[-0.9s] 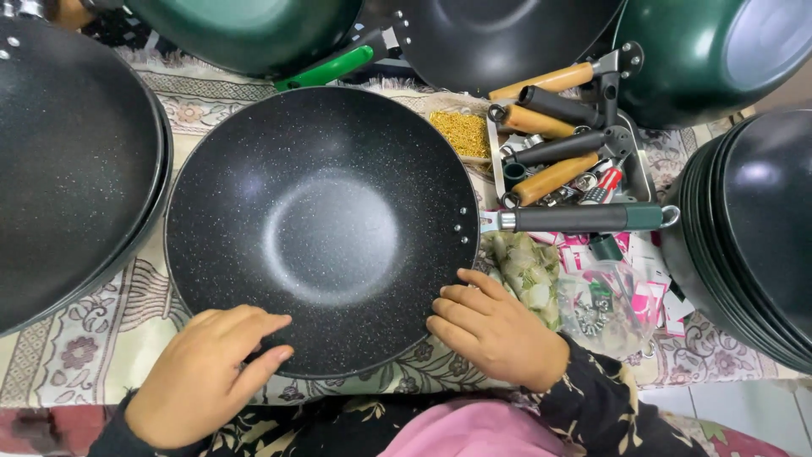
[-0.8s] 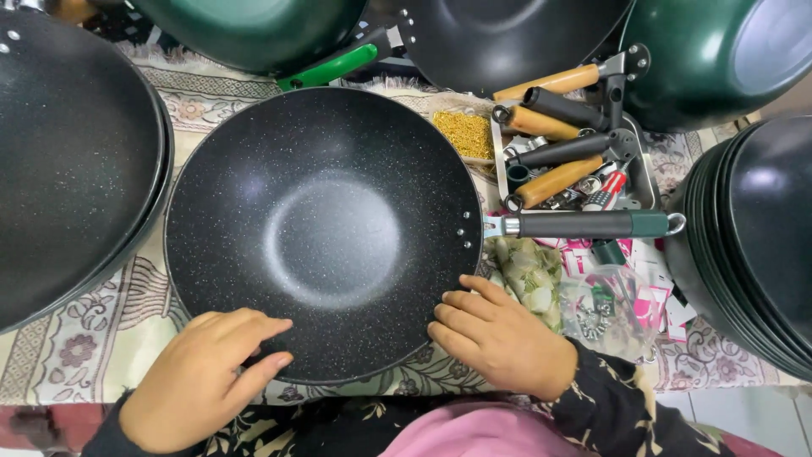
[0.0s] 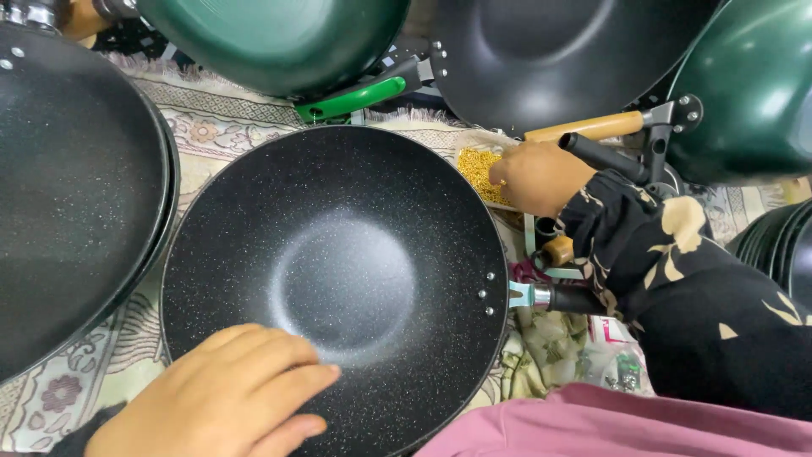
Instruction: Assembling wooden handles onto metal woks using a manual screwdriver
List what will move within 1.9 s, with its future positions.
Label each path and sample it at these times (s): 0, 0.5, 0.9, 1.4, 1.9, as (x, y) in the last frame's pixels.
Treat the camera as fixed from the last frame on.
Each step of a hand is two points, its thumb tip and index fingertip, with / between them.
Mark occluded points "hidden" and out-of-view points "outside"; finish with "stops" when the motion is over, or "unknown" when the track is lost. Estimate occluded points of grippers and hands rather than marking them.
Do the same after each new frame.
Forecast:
small gold metal piece: hidden hidden hidden (504, 145) (537, 123)
left hand: (316, 432)/(329, 376) (492, 158)/(485, 153) (487, 162)/(484, 165) (495, 149)/(498, 140) (526, 139)/(535, 113)
right hand: (510, 189)/(499, 182) (505, 164)/(514, 169) (495, 172)/(507, 166) (522, 151)/(520, 150) (554, 130)/(552, 125)

